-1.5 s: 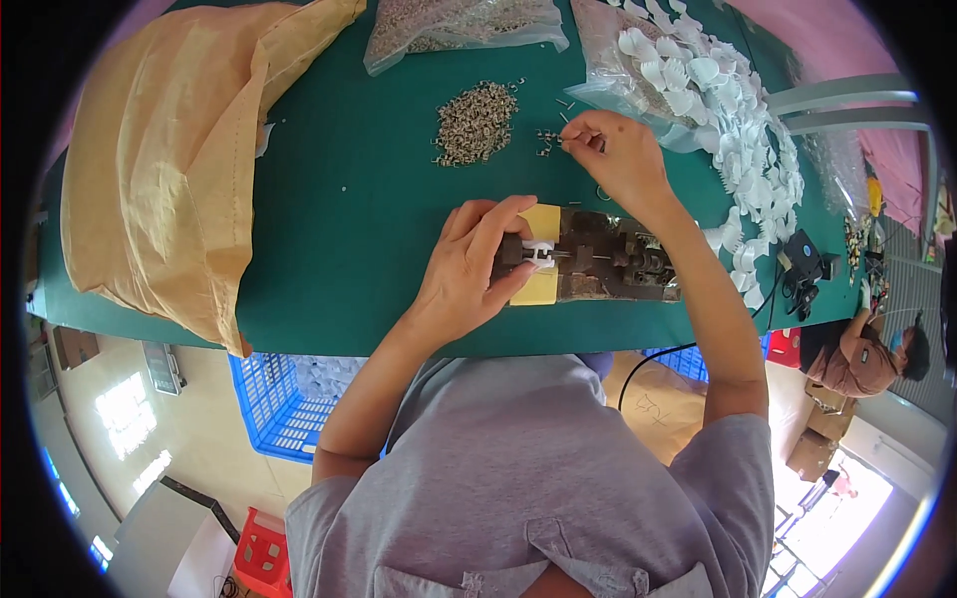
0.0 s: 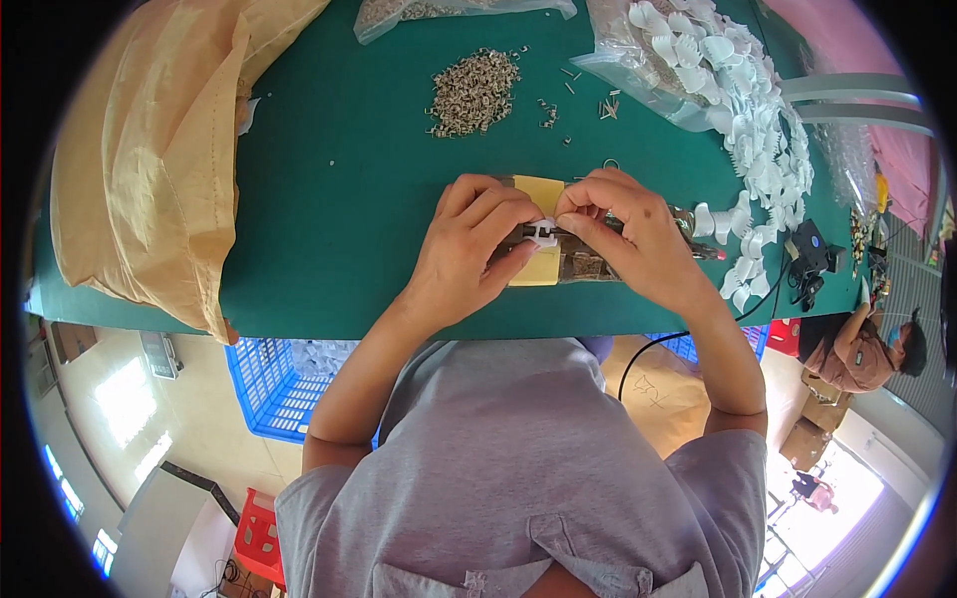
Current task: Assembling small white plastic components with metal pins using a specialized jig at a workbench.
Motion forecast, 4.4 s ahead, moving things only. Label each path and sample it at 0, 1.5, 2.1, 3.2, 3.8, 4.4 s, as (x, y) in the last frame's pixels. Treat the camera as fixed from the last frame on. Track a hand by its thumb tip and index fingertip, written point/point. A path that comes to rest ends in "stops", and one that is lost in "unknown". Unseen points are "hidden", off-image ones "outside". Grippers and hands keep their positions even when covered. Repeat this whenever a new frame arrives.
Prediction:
right hand: (566, 221)/(571, 218) (558, 239)/(559, 231) (550, 228)/(563, 220) (557, 243)/(559, 236) (559, 246)/(556, 237) (617, 163)/(608, 153)

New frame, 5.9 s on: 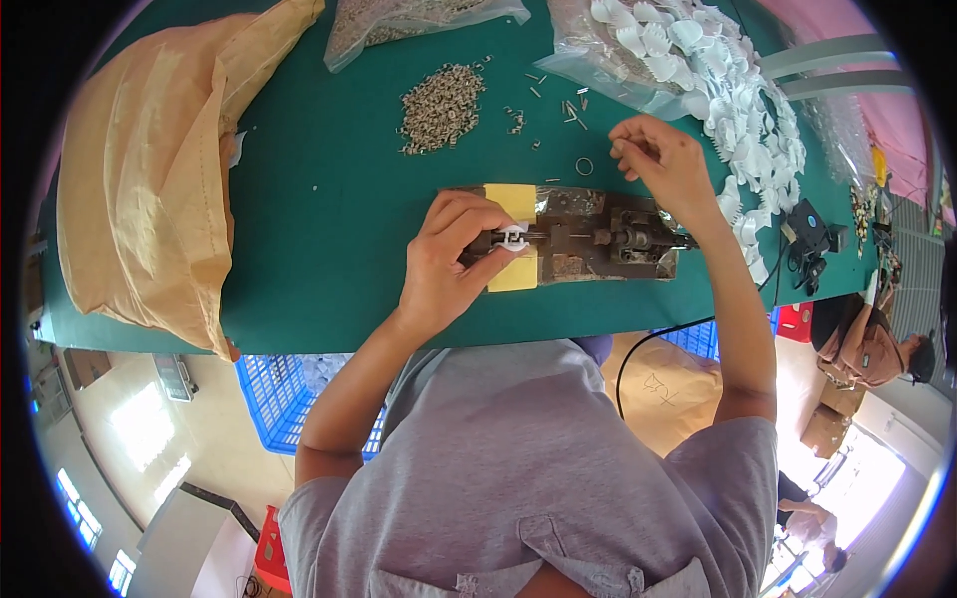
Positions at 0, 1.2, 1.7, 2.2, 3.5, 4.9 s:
red-handled jig lever: (703, 244) (703, 244) (708, 243) (726, 250) stops
left hand: (510, 250)/(506, 228) (508, 249)/(507, 222) (515, 250)/(509, 227) (514, 249)/(506, 228) (257, 168)/(237, 143) (422, 255)/(437, 226)
right hand: (618, 148)/(609, 142) (548, 248)/(544, 223) (713, 248)/(712, 235) (769, 216)/(730, 220) (744, 222)/(726, 217) (746, 229)/(732, 222)

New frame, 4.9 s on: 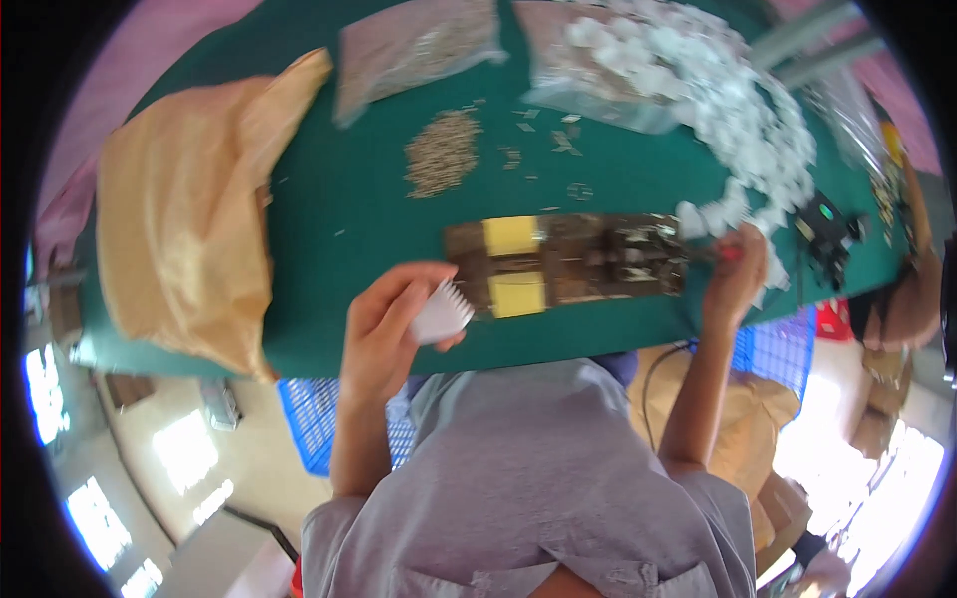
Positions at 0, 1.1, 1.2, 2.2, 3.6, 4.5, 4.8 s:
white toothed plastic clip half: (441, 314) (508, 292) (508, 289) (516, 271) stops
white toothed plastic clip half: (689, 220) (689, 244) (689, 244) (510, 184) (509, 255) stops
red-handled jig lever: (727, 253) (702, 252) stops
left hand: (428, 290)/(440, 264) (488, 297)/(493, 289) (486, 295)/(492, 287) (501, 286)/(505, 280) (509, 280)/(491, 238) (512, 279)/(502, 247) (513, 278)/(501, 246)
right hand: (753, 229)/(738, 225) (692, 235)/(685, 212) (694, 234)/(686, 211) (558, 188)/(542, 180) (522, 255)/(518, 247) (520, 257)/(526, 250) (523, 255)/(527, 249)

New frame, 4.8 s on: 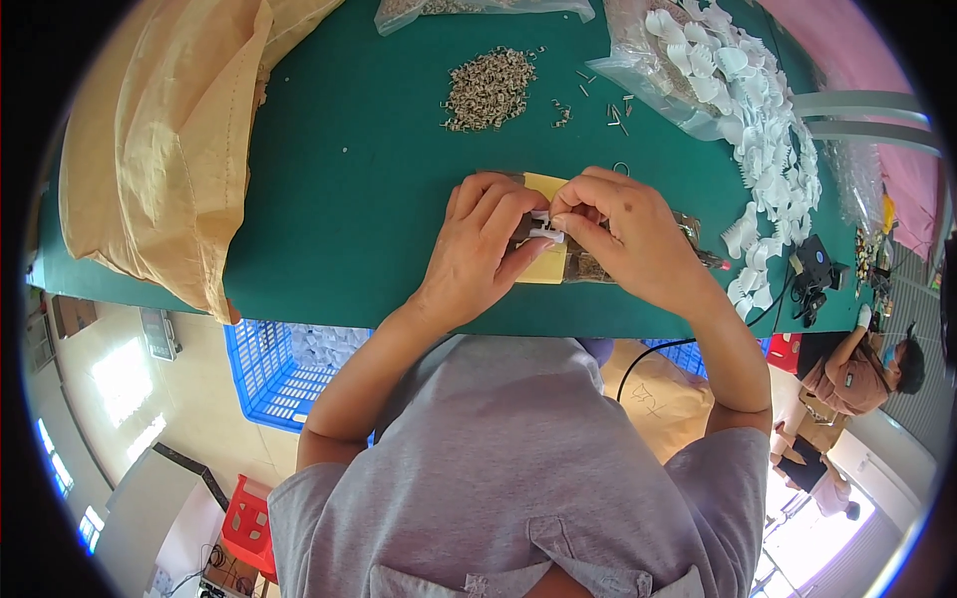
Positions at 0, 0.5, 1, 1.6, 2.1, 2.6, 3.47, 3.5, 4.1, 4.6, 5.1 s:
white toothed plastic clip half: (547, 235) (548, 236) (547, 235) (550, 233) (544, 234) (547, 233) (550, 234) (549, 235) (540, 229) (481, 197) hidden
white toothed plastic clip half: (540, 217) (545, 221) (543, 218) (550, 219) (545, 219) (547, 219) (550, 223) (549, 222) (541, 219) (490, 191) hidden
red-handled jig lever: (724, 265) (724, 265) (724, 265) (724, 265) hidden hidden (726, 266) (725, 266) (754, 272) (720, 248) (708, 254)
left hand: (537, 241)/(539, 205) (542, 242)/(539, 215) (545, 240)/(542, 215) (552, 239)/(543, 217) (543, 236)/(538, 218) (545, 234)/(539, 216) (552, 243)/(547, 219) (553, 243)/(546, 220) (540, 231)/(536, 214) (495, 204)/(486, 175) (334, 344)/(321, 342)
right hand: (563, 220)/(566, 215) (564, 228)/(573, 223) (554, 221)/(567, 209) (566, 211)/(565, 207) (633, 164)/(634, 158) (609, 167)/(612, 159) (741, 264)/(737, 253) (741, 268)/(735, 258) (795, 236)/(759, 269) (722, 221)/(709, 222) (727, 238)/(717, 235)

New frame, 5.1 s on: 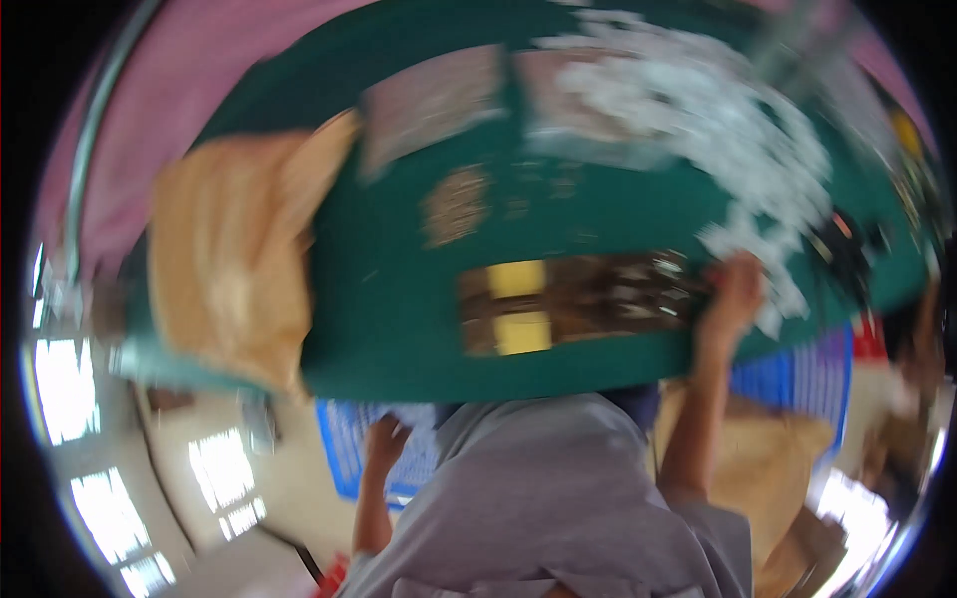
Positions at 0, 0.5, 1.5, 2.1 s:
large brown paper sack: (236, 254) (236, 254) (213, 251) (302, 218)
left hand: (410, 428)/(400, 427) (420, 418)/(408, 414) (145, 277)/(144, 271) (209, 346)/(221, 363)
right hand: (732, 257)/(724, 257) (748, 250)/(739, 256) (604, 205)/(596, 174) (249, 165)/(285, 150)

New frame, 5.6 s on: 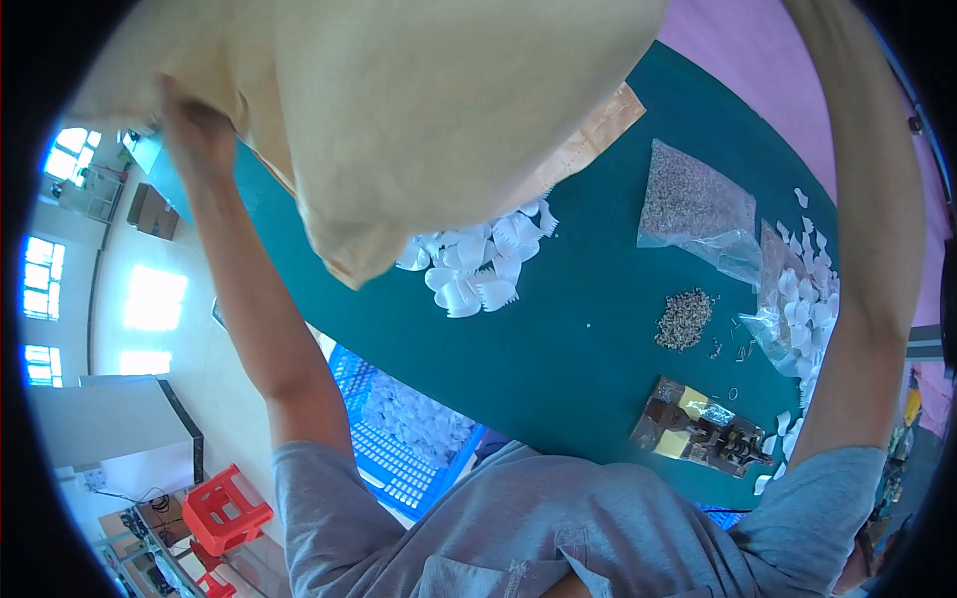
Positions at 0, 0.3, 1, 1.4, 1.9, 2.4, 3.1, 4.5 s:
large brown paper sack: (396, 105) (415, 113) (411, 73) (392, 81) (414, 56) (388, 73) (378, 70) (292, 51)
left hand: (159, 87)/(176, 64) (274, 77)/(273, 70) (204, 4)/outside outside unknown

